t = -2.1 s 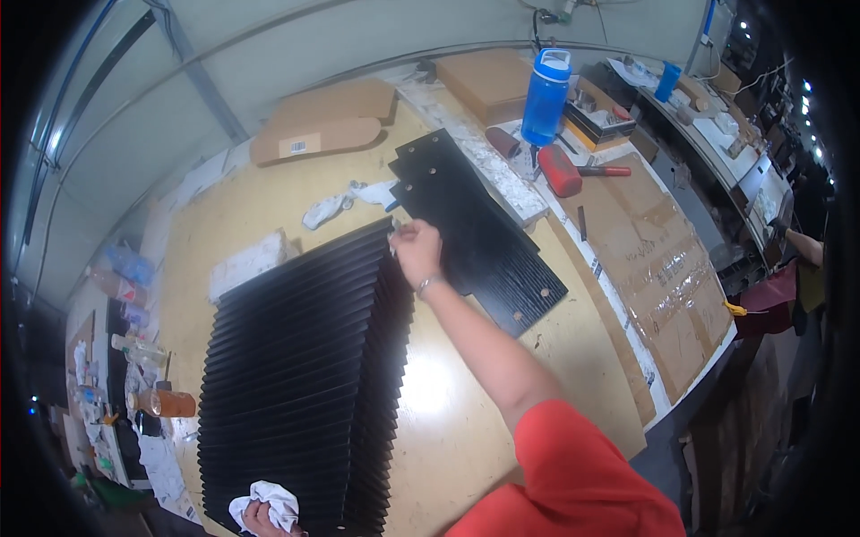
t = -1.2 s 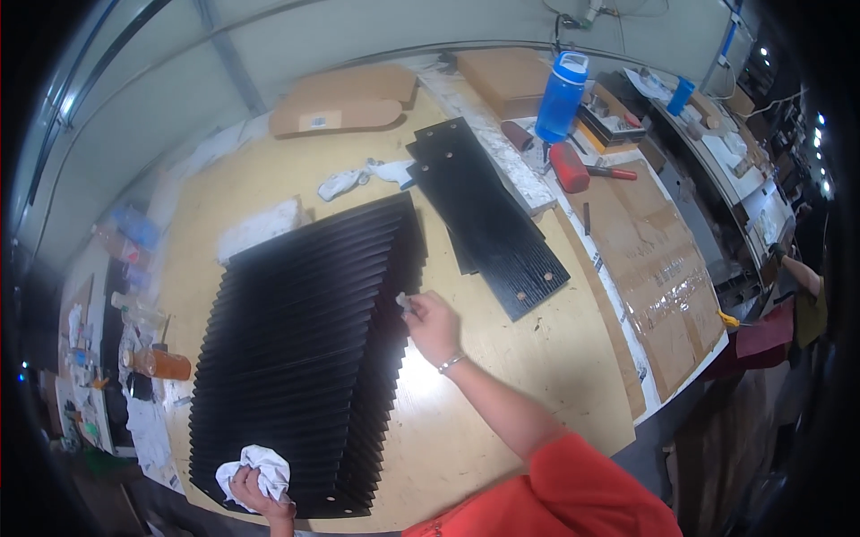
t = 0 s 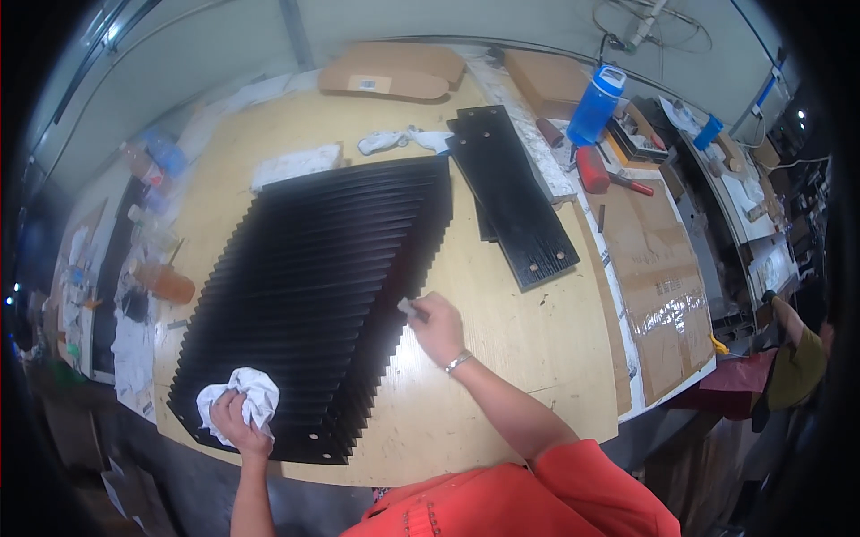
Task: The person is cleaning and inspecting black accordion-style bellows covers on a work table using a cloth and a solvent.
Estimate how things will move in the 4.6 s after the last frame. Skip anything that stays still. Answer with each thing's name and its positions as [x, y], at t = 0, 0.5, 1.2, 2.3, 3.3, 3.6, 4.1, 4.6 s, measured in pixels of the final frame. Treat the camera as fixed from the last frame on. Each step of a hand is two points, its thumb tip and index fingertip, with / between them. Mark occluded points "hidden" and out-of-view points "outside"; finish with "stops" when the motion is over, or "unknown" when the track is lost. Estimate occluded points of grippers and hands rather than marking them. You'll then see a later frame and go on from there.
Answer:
small grey sanding piece: [407, 307] [408, 251] [377, 328] [361, 435] [369, 384] [361, 439] [367, 388] [401, 314]
right hand: [413, 307]/[413, 296] [418, 268]/[417, 257] [377, 350]/[382, 337] [343, 436]/[357, 430] [358, 402]/[375, 393] [354, 438]/[362, 433] [359, 392]/[376, 384] [392, 326]/[407, 315]

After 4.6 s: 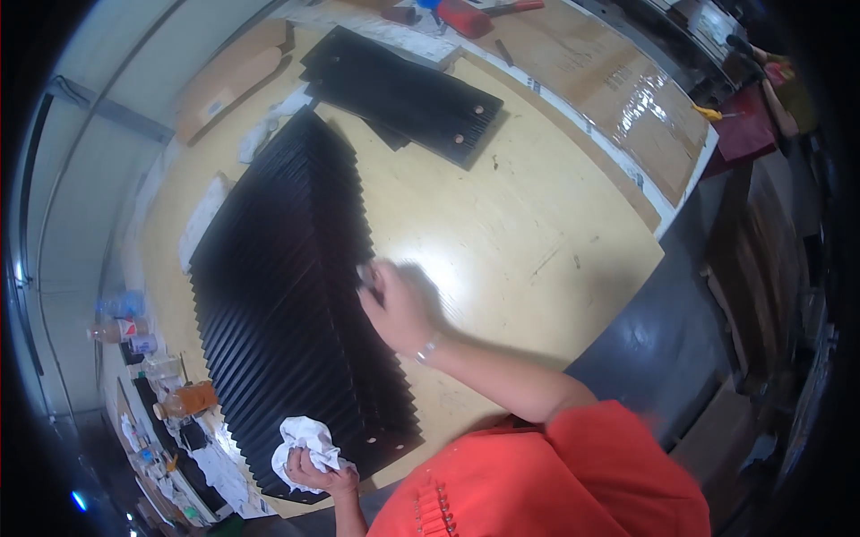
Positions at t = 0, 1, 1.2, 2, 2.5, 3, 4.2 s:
white cleaning cloth: [306, 450] [313, 451] [307, 456] [311, 455] [334, 442] [331, 450] [408, 316]
small grey sanding piece: [365, 275] [348, 148] [355, 172] [314, 197] [231, 434] hidden hidden
left hand: [336, 456]/[304, 450] [337, 460]/[307, 458] [335, 462]/[304, 460] [345, 455]/[315, 455] [367, 430]/[338, 427] [351, 446]/[333, 437] unknown
right hand: [365, 292]/[371, 273] [339, 160]/[345, 151] [360, 176]/[356, 167] [323, 209]/[315, 200] [234, 435]/[237, 435] [222, 460]/[215, 449] [416, 326]/[420, 302]

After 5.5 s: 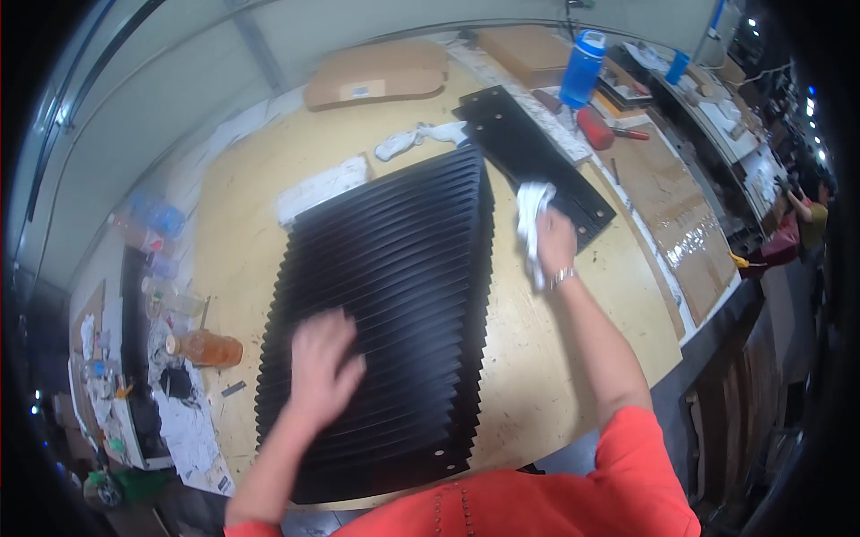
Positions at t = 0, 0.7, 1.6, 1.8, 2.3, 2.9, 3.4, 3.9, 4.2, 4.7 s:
white cleaning cloth: [533, 226] [478, 180] [481, 163] [394, 198] [396, 233] [421, 275] [329, 325] [436, 391] [307, 415] [394, 398]
left hand: [361, 362]/[351, 324] [355, 243]/[337, 211] [360, 238]/[340, 208] [356, 241]/[338, 212] [363, 241]/[351, 206] [441, 282]/[452, 252] [332, 339]/[332, 316] [402, 409]/[418, 396] [317, 429]/[325, 411] [400, 450]/[389, 415]
right hand: [535, 214]/[533, 223] [485, 185]/[490, 186] [483, 166]/[490, 164] [411, 204]/[414, 198] [422, 220]/[423, 189] [432, 464]/[469, 396] [436, 461]/[469, 392] [435, 459]/[458, 393] unknown

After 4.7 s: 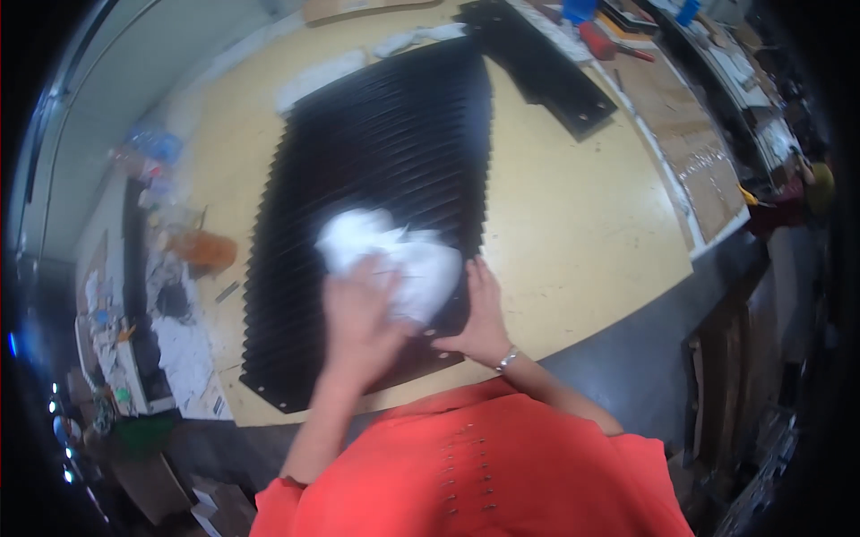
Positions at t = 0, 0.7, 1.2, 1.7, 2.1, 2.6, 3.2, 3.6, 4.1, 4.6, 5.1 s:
white cleaning cloth: [390, 262] [478, 237] [486, 314] [472, 280] [464, 223] [472, 123] [470, 116] [464, 86] [474, 125] [491, 300] [358, 257]
left hand: [394, 327]/[383, 280] [401, 341]/[370, 296] [398, 338]/[367, 295] [384, 331]/[357, 296] [384, 336]/[350, 302] [385, 344]/[349, 309] [385, 354]/[349, 316] [382, 365]/[347, 329] [381, 358]/[347, 326] [390, 348]/[357, 315] [373, 301]/[327, 272]
right hand: [435, 342]/[471, 263] [488, 257]/[493, 249] [497, 320]/[508, 307] [483, 302]/[491, 265] [490, 244]/[490, 208] [494, 149]/[491, 128] [480, 115]/[478, 94] [482, 86]/[476, 74] [501, 122]/[483, 108] [508, 276]/[485, 267] [424, 357]/[396, 292]

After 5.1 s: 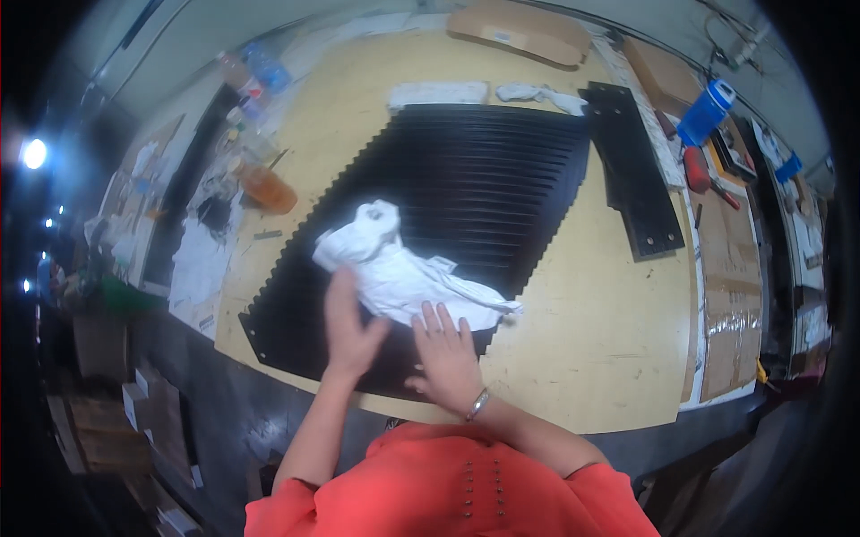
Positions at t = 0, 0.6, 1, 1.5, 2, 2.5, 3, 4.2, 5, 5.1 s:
white cleaning cloth: [400, 271] [355, 309] [250, 231] stops
small bundle of black slats: [356, 357] [356, 357] [356, 357] [382, 351] [384, 380] [381, 398] [377, 348] [388, 361] stops
left hand: [394, 316]/[369, 272] [318, 330]/[324, 317] [246, 307]/[245, 301] [271, 314]/[281, 312] [249, 338]/[270, 324] [243, 358]/[284, 340] [257, 323]/[279, 310] [360, 187]/[355, 162] [511, 126]/[492, 108] [506, 126]/[488, 107]
right hand: [411, 383]/[417, 319] [421, 376]/[430, 318] [422, 374]/[427, 316] [468, 367]/[521, 310] [476, 416]/[516, 363] [478, 427]/[512, 393] [489, 391]/[513, 338] [393, 395]/[398, 381] [383, 373]/[386, 369] [382, 374]/[385, 371]

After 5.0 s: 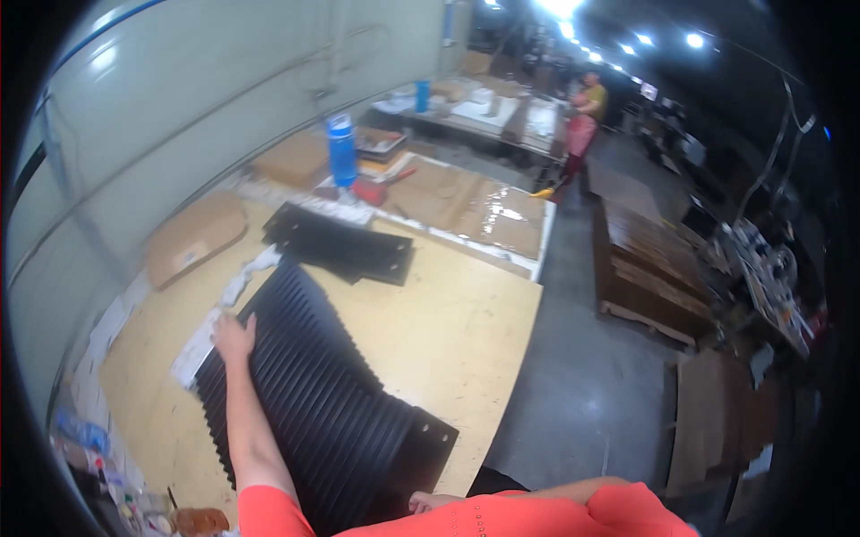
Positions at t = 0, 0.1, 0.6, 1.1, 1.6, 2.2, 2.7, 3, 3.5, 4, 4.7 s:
large stack of black slats: [309, 396] [309, 396] [319, 432] [335, 451] [342, 471] [343, 447] [329, 421] [333, 414] [342, 413] [351, 408] [326, 426]
small bundle of black slats: [403, 470] [403, 470] [413, 482] [428, 475] [401, 426] [337, 362] [278, 354] [292, 344] [287, 341] [312, 324] [264, 329]
left hand: [251, 317]/[229, 319] [249, 321]/[227, 322] [252, 368]/[229, 380] [269, 431]/[251, 451] [289, 514]/outside [387, 517]/[393, 524] [393, 501]/[391, 492] [244, 515]/[246, 503] [244, 331]/[233, 324] [271, 352]/[258, 350] [222, 392]/[210, 386]
right hand: [411, 516]/[409, 514] [412, 517]/[411, 516] [403, 485]/[423, 477] [431, 471]/[416, 444] [386, 406]/[369, 408] [286, 370]/[297, 368] [283, 333]/[280, 324] [340, 313]/[330, 294] [373, 307]/[353, 285] [433, 274]/[417, 277] [358, 303]/[344, 314]

